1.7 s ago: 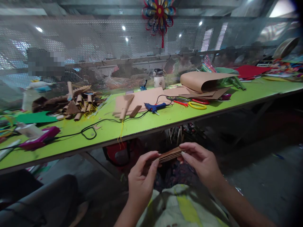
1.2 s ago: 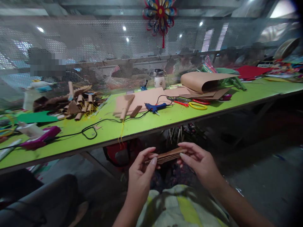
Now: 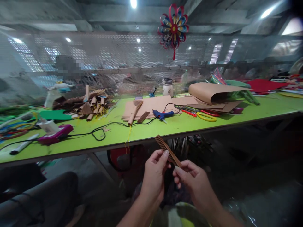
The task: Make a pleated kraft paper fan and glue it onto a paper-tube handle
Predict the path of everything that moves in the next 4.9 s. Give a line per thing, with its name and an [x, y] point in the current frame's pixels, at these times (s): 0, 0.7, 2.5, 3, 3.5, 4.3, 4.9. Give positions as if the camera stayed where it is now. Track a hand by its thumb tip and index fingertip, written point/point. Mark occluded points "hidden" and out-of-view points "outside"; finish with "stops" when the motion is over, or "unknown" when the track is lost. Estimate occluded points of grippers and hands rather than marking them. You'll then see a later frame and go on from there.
pleated kraft paper strip: [169, 152] [167, 152] [161, 121] [160, 123] [150, 107] [152, 106] [146, 98]
large scissors with yellow and red handles: [201, 113] [201, 113] [201, 113] [203, 117] [205, 120] [197, 122] [189, 124]
left hand: [169, 152]/[169, 154] [167, 153]/[167, 156] [161, 123]/[162, 125] [160, 124]/[160, 126] [151, 106]/[153, 107] [152, 104]/[154, 105] [145, 98]/[145, 98]
right hand: [176, 168]/[175, 169] [174, 169]/[173, 171] [182, 109]/[177, 107] unknown

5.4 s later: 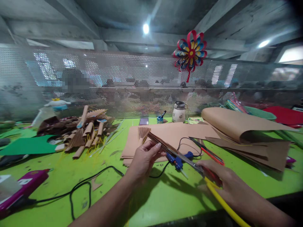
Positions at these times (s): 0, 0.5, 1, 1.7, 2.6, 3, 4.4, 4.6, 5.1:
pleated kraft paper strip: [162, 144] [164, 145] [164, 145] [169, 150] [172, 154] [173, 157] [178, 165] [179, 167] [180, 168]
large scissors with yellow and red handles: [205, 175] [205, 176] [205, 178] [205, 180] [204, 180] [202, 180] [201, 183] [201, 184] [205, 176]
left hand: [162, 145]/[163, 142] [166, 147]/[166, 144] [165, 148]/[165, 144] [170, 152]/[170, 147] [173, 157]/[173, 152] [174, 159]/[175, 157] [179, 167]/[181, 165] [179, 168]/[181, 167] [180, 169]/[183, 167]
right hand: [201, 185]/[195, 170] [201, 185]/[195, 170] [202, 189]/[195, 172] [202, 191]/[194, 173] [200, 192]/[194, 173] [198, 191]/[192, 172] [196, 194]/[191, 171] [196, 194]/[191, 172] [201, 184]/[197, 168]

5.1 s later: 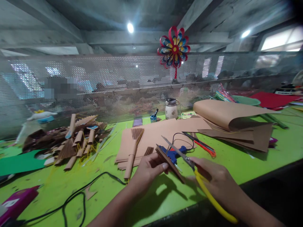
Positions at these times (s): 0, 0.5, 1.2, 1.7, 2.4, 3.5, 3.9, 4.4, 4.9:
large scissors with yellow and red handles: [195, 168] [209, 163] [195, 176] [196, 177] [197, 176] [195, 176] stops
right hand: [192, 176]/[188, 162] [203, 171]/[201, 157] [193, 188]/[187, 168] [194, 187]/[188, 166] [194, 187]/[189, 167] [194, 187]/[188, 167] [194, 187]/[188, 167] [194, 186]/[189, 168] [192, 188]/[188, 168]

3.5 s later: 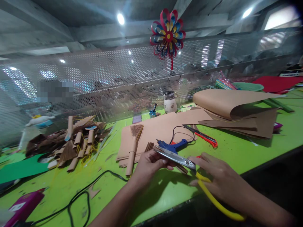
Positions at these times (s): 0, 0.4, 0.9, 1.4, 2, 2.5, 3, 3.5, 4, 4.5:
pleated kraft paper strip: [171, 161] [172, 162] [173, 163] [172, 163] [172, 163] [172, 162] [167, 158] [164, 156] [163, 152] [160, 149]
large scissors with yellow and red handles: [196, 170] [196, 170] [196, 169] [195, 171] [195, 171] [199, 165] [218, 137] [214, 138] [212, 142] [212, 142]
left hand: [170, 161]/[172, 157] [170, 161]/[171, 158] [171, 163]/[173, 162] [171, 163]/[173, 162] [171, 162]/[173, 159] [171, 162]/[173, 159] [168, 156]/[168, 155] [166, 154]/[166, 152] [164, 152]/[163, 147] [156, 145]/[155, 142]
right hand: [195, 180]/[188, 161] [195, 180]/[189, 161] [195, 179]/[189, 161] [193, 181]/[188, 162] [193, 179]/[188, 162] [197, 171]/[194, 157] [217, 140]/[217, 132] [219, 138]/[219, 132] [169, 165]/[169, 161] [166, 150]/[167, 153]

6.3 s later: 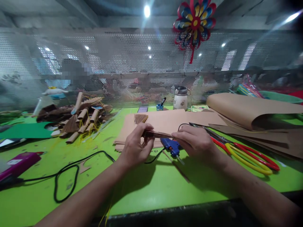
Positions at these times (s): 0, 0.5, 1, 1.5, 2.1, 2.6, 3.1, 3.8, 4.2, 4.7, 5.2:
pleated kraft paper strip: [160, 134] [162, 138] [164, 140] [165, 141] [166, 141] [167, 143] [165, 132] [151, 131] [155, 134] stops
large scissors with yellow and red handles: [229, 145] [229, 145] [229, 145] [229, 145] [229, 145] [229, 145] [229, 145] [229, 145] [232, 142] [228, 144] [236, 147]
left hand: [154, 138]/[156, 130] [155, 140]/[158, 140] [155, 144]/[160, 145] [155, 145]/[162, 141] [162, 145]/[168, 142] [164, 146]/[168, 146] [157, 135]/[156, 136] [156, 133]/[157, 133] [156, 133]/[159, 134] [154, 133]/[155, 133] [155, 132]/[158, 132]
right hand: [178, 139]/[174, 142] [173, 143]/[167, 137] [173, 146]/[169, 142] [172, 142]/[171, 145] [172, 143]/[168, 142] [172, 142]/[168, 145] [175, 133]/[176, 138] [163, 134]/[165, 142] [229, 143]/[227, 142] [244, 151]/[229, 140] [245, 163]/[228, 140]

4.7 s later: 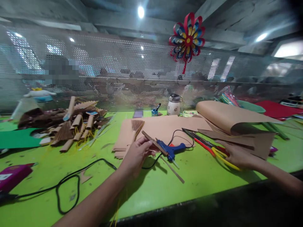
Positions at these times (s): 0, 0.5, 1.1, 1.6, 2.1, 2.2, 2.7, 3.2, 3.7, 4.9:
large scissors with yellow and red handles: [214, 148] [220, 152] [191, 167] [191, 166] [191, 167] [192, 167] [192, 167] [190, 168] stops
right hand: [225, 154]/[214, 144] [225, 165]/[214, 146] [202, 179]/[187, 159] [202, 174]/[188, 158] [202, 174]/[188, 157] [203, 174]/[188, 158] [203, 177]/[189, 159] [201, 177]/[187, 160] [200, 176]/[185, 159] [200, 175]/[186, 159]

